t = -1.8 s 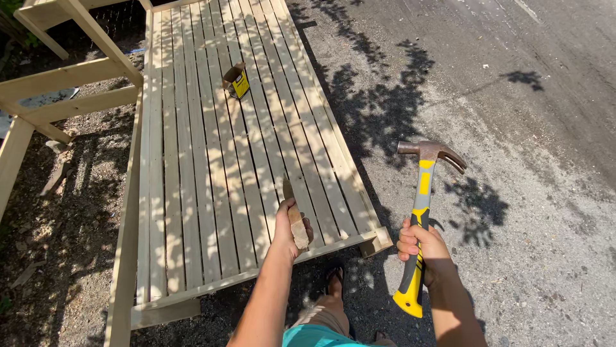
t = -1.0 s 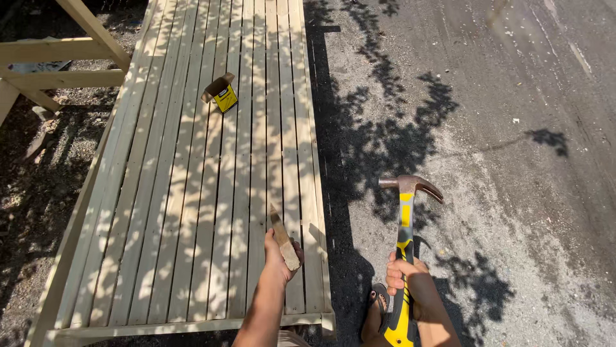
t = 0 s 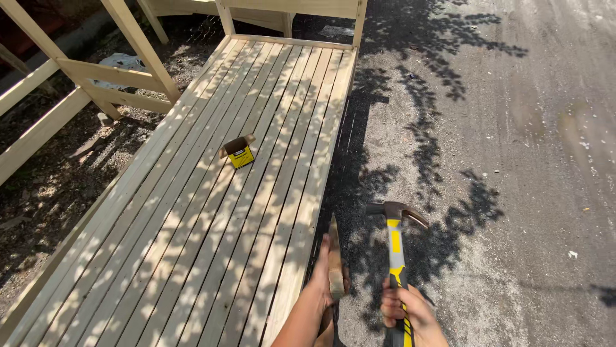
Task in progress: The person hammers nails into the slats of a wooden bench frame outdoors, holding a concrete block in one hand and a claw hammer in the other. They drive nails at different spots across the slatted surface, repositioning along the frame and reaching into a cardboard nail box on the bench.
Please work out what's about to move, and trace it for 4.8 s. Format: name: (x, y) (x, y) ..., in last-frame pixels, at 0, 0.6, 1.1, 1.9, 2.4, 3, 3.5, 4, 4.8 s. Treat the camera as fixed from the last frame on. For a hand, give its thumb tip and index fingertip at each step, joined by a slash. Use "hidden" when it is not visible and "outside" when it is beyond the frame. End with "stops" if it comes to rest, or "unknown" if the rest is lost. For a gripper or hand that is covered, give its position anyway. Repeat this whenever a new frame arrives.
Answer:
yellow and grey claw hammer: (397, 260) (428, 146) (381, 107) (345, 97) (359, 82) (376, 79) (377, 89) (371, 92) (352, 123)
pointed wooden wedge block: (335, 260) (370, 181) (338, 155) (310, 130) (286, 136) (304, 123) (293, 124) (311, 125) (317, 134)
left hand: (326, 240)/(343, 266) (362, 165)/(375, 183) (329, 141)/(346, 155) (300, 116)/(313, 129) (279, 127)/(286, 134) (295, 118)/(307, 122) (283, 120)/(298, 123) (309, 119)/(312, 127) (315, 129)/(319, 138)
right hand: (388, 295)/(386, 290) (420, 163)/(412, 163) (371, 124)/(375, 122) (342, 113)/(345, 110) (353, 88)/(354, 89) (370, 86)/(371, 85) (370, 96)/(372, 95) (363, 98)/(366, 99) (348, 123)/(348, 129)

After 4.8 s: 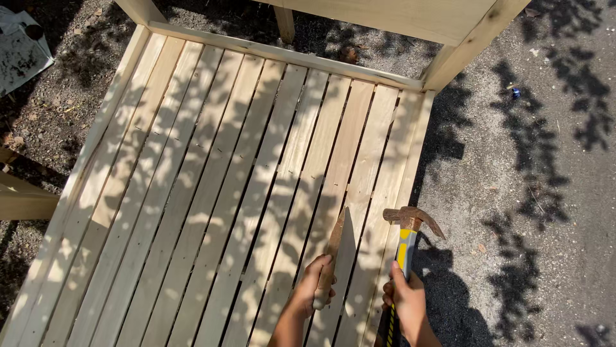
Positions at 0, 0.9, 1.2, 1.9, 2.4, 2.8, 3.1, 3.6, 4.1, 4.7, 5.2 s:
yellow and grey claw hammer: (401, 264) (380, 237) (388, 239) (365, 215) (376, 207) (378, 199) (351, 217) (355, 226) (360, 222) (360, 242) (312, 268)
pointed wooden wedge block: (329, 260) (301, 229) (302, 208) (311, 188) (314, 189) (310, 190) (309, 188) (302, 228) (277, 251) (284, 229) (290, 210)
left hand: (326, 259)/(332, 261) (297, 208)/(308, 225) (293, 185)/(306, 213) (305, 178)/(317, 194) (304, 180)/(317, 200) (300, 180)/(316, 199) (299, 178)/(316, 202) (296, 207)/(310, 230) (277, 234)/(284, 248) (282, 204)/(297, 222) (285, 198)/(297, 205)
right hand: (393, 264)/(391, 279) (371, 233)/(372, 245) (380, 234)/(378, 247) (359, 229)/(362, 224) (364, 223)/(362, 230) (366, 211)/(363, 217) (343, 211)/(348, 222) (347, 213)/(348, 226) (350, 209)/(353, 229) (354, 232)/(355, 253) (312, 287)/(321, 281)

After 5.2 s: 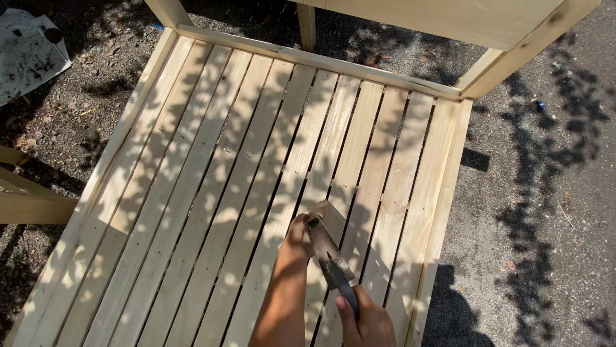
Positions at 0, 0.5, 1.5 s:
yellow and grey claw hammer: (342, 281) (389, 268) (390, 216)
right hand: (343, 302)/(350, 296) (378, 288)/(376, 292) (378, 225)/(374, 230)

